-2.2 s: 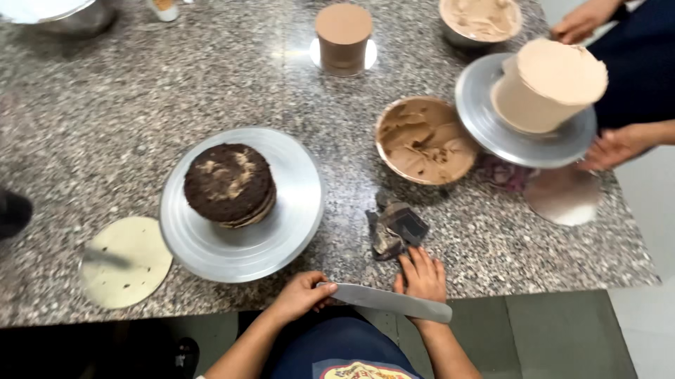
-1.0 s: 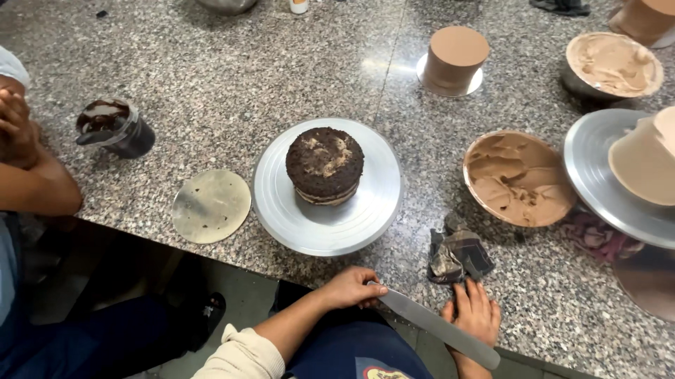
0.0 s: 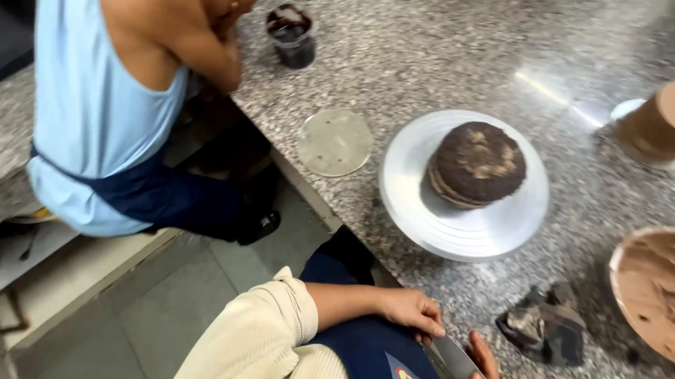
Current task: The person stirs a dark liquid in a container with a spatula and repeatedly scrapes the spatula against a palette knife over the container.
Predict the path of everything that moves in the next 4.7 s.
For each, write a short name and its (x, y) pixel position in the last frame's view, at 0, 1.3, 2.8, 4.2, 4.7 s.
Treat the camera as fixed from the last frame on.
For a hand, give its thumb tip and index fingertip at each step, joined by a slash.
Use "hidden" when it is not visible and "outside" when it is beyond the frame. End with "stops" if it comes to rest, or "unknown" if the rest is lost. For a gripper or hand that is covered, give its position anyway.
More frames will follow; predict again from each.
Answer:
clear plastic container of dark liquid: (291, 36) (327, 44) (432, 232) (438, 241) (442, 233)
black-handled metal spatula: (287, 32) (325, 71) (446, 137) (480, 140) (483, 148)
flat steel palette knife: (456, 358) (498, 246) stops
metal turntable with layered chocolate cake: (465, 183) (481, 178) (489, 134) stops
left hand: (441, 332)/(436, 337) (310, 75)/(306, 77) (368, 213)/(373, 203) (392, 248)/(409, 227) (426, 215)/(431, 223)
right hand: (451, 350)/(477, 320) (470, 287)/(467, 275) (465, 272)/(470, 269) (461, 279)/(473, 267) (473, 284)/(485, 278)

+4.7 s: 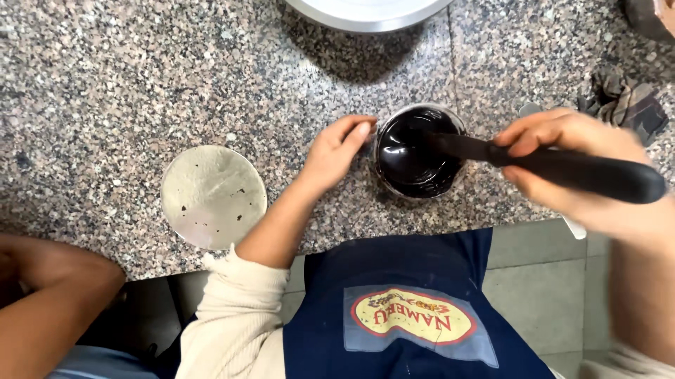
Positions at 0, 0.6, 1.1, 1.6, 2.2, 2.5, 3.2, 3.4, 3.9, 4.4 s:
clear plastic container of dark liquid: (420, 151) (431, 154) (434, 153) (456, 164) (444, 166) (444, 170) (433, 164) (446, 168) (446, 177) (454, 165)
black-handled metal spatula: (506, 157) (531, 128) (532, 125) (535, 117) (530, 125) (523, 132) (521, 132) (535, 138) (528, 145) (535, 134)
left hand: (368, 129)/(376, 124) (399, 191)/(399, 191) (432, 120)/(418, 126) (445, 119)/(433, 118) (437, 122)/(417, 127) (400, 173)/(385, 168) (438, 116)/(421, 115) (415, 136)/(394, 144) (438, 133)/(418, 135) (439, 123)/(421, 122)
right hand: (514, 177)/(520, 158) (540, 141)/(509, 136) (540, 144)/(513, 137) (547, 128)/(520, 131) (552, 142)/(518, 137) (550, 146)/(519, 143) (552, 148)/(517, 142) (552, 150)/(527, 151) (555, 164)/(522, 153) (559, 148)/(536, 149)

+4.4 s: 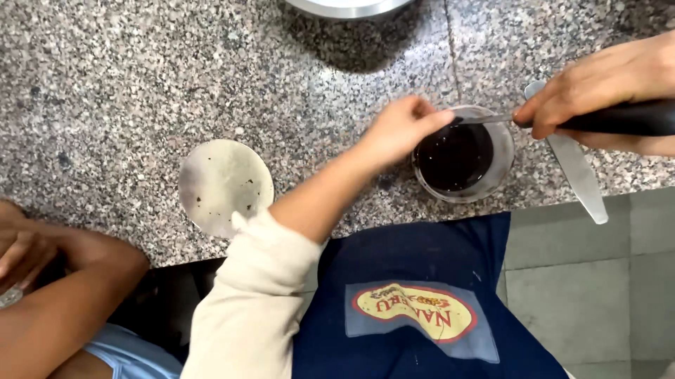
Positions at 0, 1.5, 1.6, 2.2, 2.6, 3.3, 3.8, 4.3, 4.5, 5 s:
clear plastic container of dark liquid: (463, 154) (446, 156) (448, 159) (448, 150) (449, 149) (451, 149) (448, 151) (443, 151) (455, 161) (453, 158)
black-handled metal spatula: (543, 118) (502, 82) (489, 79) (396, 92) (399, 85) (407, 84) (407, 85) (380, 86) (381, 83) (532, 127)
left hand: (449, 116)/(433, 117) (413, 125)/(405, 133) (408, 137)/(405, 143) (418, 177)/(416, 181) (415, 176)/(413, 178) (416, 175)/(414, 177) (415, 176)/(414, 178) (401, 181)/(401, 181) (392, 161)/(396, 162) (455, 99)/(444, 105)
right hand: (569, 130)/(544, 133) (530, 158)/(493, 135) (532, 171)/(495, 145) (510, 223)/(498, 173) (541, 199)/(511, 155) (499, 223)/(515, 169) (508, 208)/(495, 170) (442, 126)/(445, 54) (382, 109)/(373, 67) (525, 158)/(499, 127)

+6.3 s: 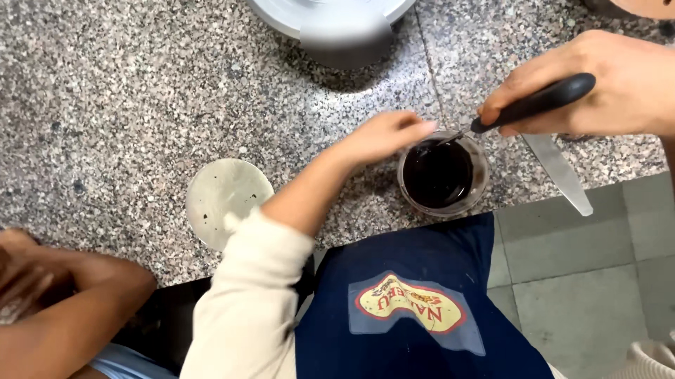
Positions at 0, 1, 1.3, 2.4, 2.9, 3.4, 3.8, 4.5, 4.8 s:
clear plastic container of dark liquid: (442, 174) (446, 178) (453, 170) (448, 177) (448, 175) (390, 134) (386, 119) stops
black-handled metal spatula: (496, 119) (512, 127) (517, 125) (514, 138) (514, 133) (451, 179) (437, 140) (450, 156) (520, 212)
left hand: (430, 129)/(421, 134) (418, 204)/(412, 212) (450, 123)/(438, 129) (416, 150)/(413, 140) (412, 194)/(410, 195) (354, 156)/(358, 161) (346, 114)/(344, 122) stops
right hand: (506, 136)/(488, 114) (525, 145)/(505, 120) (531, 143)/(505, 121) (531, 155)/(507, 130) (527, 148)/(506, 123) (492, 211)/(462, 198) (469, 164)/(437, 133) (472, 171)/(465, 152) (548, 232)/(539, 216)

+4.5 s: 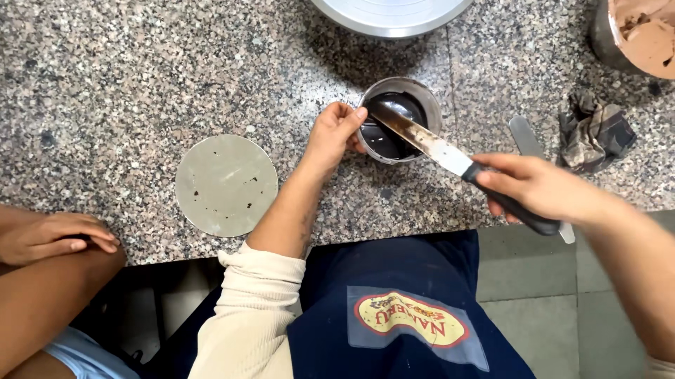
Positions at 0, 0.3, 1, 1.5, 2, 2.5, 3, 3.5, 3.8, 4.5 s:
clear plastic container of dark liquid: (399, 120) (398, 122) (397, 122) (398, 122) (401, 144) (417, 162) (436, 156) (433, 160) (425, 145) (429, 152)
black-handled metal spatula: (460, 165) (506, 228) (464, 174) (523, 229) (557, 224) (482, 122) (500, 125) (511, 141) (501, 148) (495, 165)
left hand: (361, 109)/(356, 117) (362, 111)/(357, 118) (359, 110)/(355, 119) (360, 111)/(356, 119) (377, 174)/(378, 177) (405, 116)/(397, 124) (393, 125)/(385, 144) (389, 173)/(385, 170) (385, 159)/(376, 150) (398, 183)/(381, 141)
right hand: (482, 182)/(472, 164) (532, 248)/(521, 233) (494, 222)/(481, 184) (556, 283)/(542, 233) (584, 272)/(568, 254) (547, 155)/(527, 117) (551, 132)/(510, 109) (555, 147)/(548, 116) (495, 148)/(490, 130) (493, 157)/(486, 148)

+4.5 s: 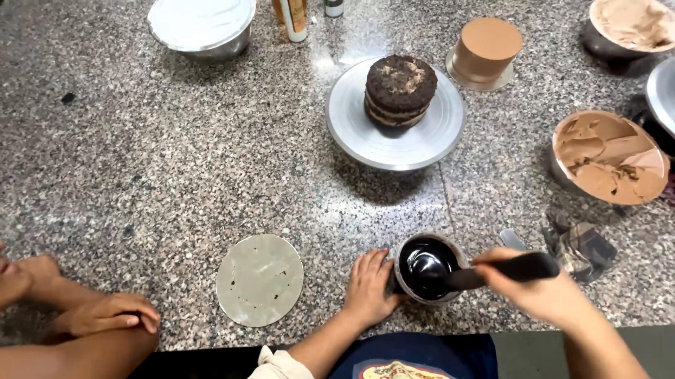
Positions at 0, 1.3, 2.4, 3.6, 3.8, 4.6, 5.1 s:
clear plastic container of dark liquid: (430, 268) (425, 266) (427, 276) (434, 276) (439, 283) (450, 283) (450, 274)
black-handled metal spatula: (480, 276) (483, 258) (481, 284) (468, 246) (483, 283) (497, 272) (489, 244)
left hand: (405, 296)/(389, 257) (404, 298)/(384, 256) (400, 303)/(389, 266) (407, 265)/(401, 278) (409, 264)/(404, 284) (425, 253)/(418, 271) (428, 248)/(413, 260)
right hand: (477, 269)/(471, 262) (467, 259)/(465, 255) (474, 290)/(465, 278) (460, 249)/(464, 240) (463, 283)/(463, 278) (473, 271)/(469, 263) (486, 243)/(483, 234)

